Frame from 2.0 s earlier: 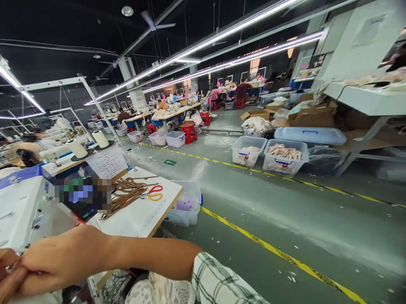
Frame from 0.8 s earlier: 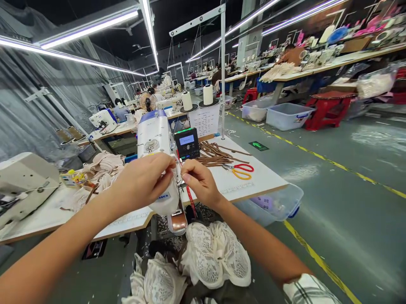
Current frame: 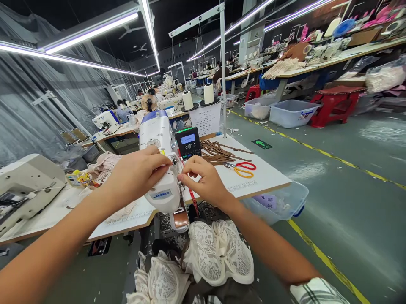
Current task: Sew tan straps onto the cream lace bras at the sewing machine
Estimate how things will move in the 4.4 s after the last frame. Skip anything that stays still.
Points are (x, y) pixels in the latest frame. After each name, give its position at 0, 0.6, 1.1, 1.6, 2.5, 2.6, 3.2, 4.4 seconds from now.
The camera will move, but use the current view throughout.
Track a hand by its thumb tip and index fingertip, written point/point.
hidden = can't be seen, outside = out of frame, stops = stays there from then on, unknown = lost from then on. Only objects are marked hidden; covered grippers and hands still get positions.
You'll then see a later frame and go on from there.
left hand: (166, 166)/(168, 166) (173, 161)/(170, 164) (183, 165)/(177, 170) (175, 163)/(175, 160) (164, 152)/(164, 153) (164, 155)/(164, 156) (183, 165)/(178, 166) (198, 218)/(185, 235)
right hand: (180, 174)/(186, 180) (187, 155)/(185, 155) (177, 167)/(175, 164) (185, 178)/(189, 181) (182, 163)/(175, 162) (185, 164)/(179, 164) (203, 164)/(197, 167) (195, 196)/(185, 196)

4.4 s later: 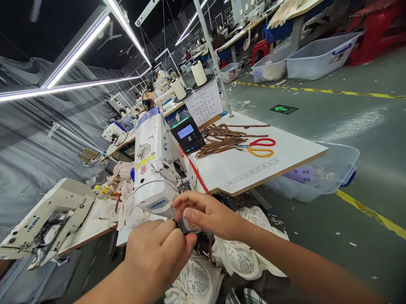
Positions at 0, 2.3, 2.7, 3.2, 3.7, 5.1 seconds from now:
thread snips on a red cord: hidden hidden hidden hidden (251, 266) (198, 209)

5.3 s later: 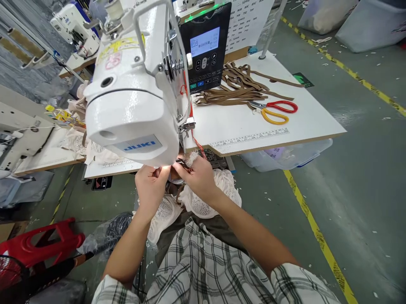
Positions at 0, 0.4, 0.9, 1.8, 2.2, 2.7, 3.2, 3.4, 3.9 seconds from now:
thread snips on a red cord: (186, 163) (184, 164) (273, 210) (226, 177) hidden hidden hidden hidden hidden
left hand: (166, 165)/(164, 176) (166, 164)/(165, 169) (189, 198)/(194, 193) (178, 175)/(179, 182) (172, 165)/(174, 174) (173, 165)/(173, 179) (174, 164)/(171, 169) (175, 168)/(172, 171) (174, 215)/(179, 210)
right hand: (176, 163)/(173, 160) (175, 162)/(174, 161) (264, 222)/(269, 226) (221, 175)/(215, 179) (245, 186)/(249, 182) (233, 184)/(233, 179) (181, 162)/(173, 162) (179, 162)/(177, 165) (224, 164)/(225, 157)

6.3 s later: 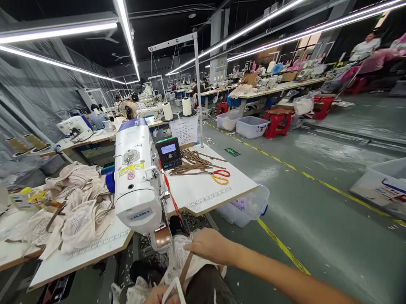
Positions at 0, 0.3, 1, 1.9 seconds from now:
cream lace bra: (184, 266) outside (177, 290) (176, 286)
tan strap: (187, 267) (186, 260) (185, 246) (183, 246)

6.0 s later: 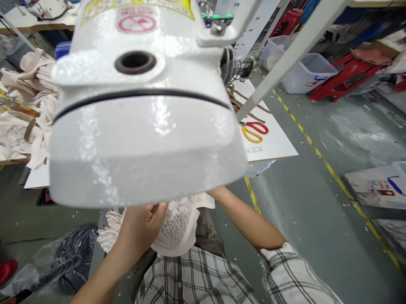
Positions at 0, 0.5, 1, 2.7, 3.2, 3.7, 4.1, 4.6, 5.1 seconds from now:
cream lace bra: (180, 224) (179, 220) (179, 217) (191, 208) (191, 209) (191, 207) (184, 209) (178, 210) (186, 217)
left hand: (168, 200)/(175, 192) (167, 201)/(172, 196) (158, 203)/(160, 192) (180, 206)/(178, 187) (180, 206)/(178, 186) (179, 210)/(178, 192) (163, 200)/(160, 189) (152, 195)/(154, 191) (151, 203)/(153, 199)

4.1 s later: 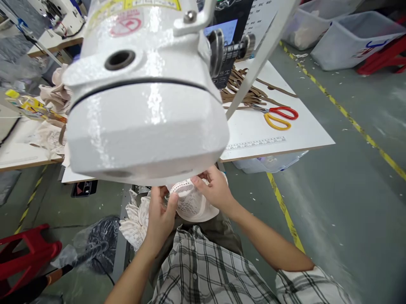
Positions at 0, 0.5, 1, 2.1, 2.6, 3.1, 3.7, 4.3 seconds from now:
cream lace bra: (193, 201) (188, 202) (195, 208) (215, 220) (212, 219) (207, 219) (204, 222) (200, 234)
tan strap: hidden hidden hidden (187, 244) (185, 244) (178, 246) (177, 253) (157, 207)
left hand: (173, 192)/(170, 181) (162, 187)/(165, 184) (162, 194)/(164, 191) (187, 255)/(186, 258) (184, 256)/(185, 261) (176, 256)/(177, 260) (177, 269)/(173, 269) (157, 210)/(161, 210)
right hand: (191, 176)/(192, 172) (185, 183)/(191, 175) (189, 187)/(193, 178) (225, 228)/(221, 238) (223, 229)/(218, 240) (215, 231)/(210, 239) (212, 242)/(208, 254) (180, 260)/(180, 261)

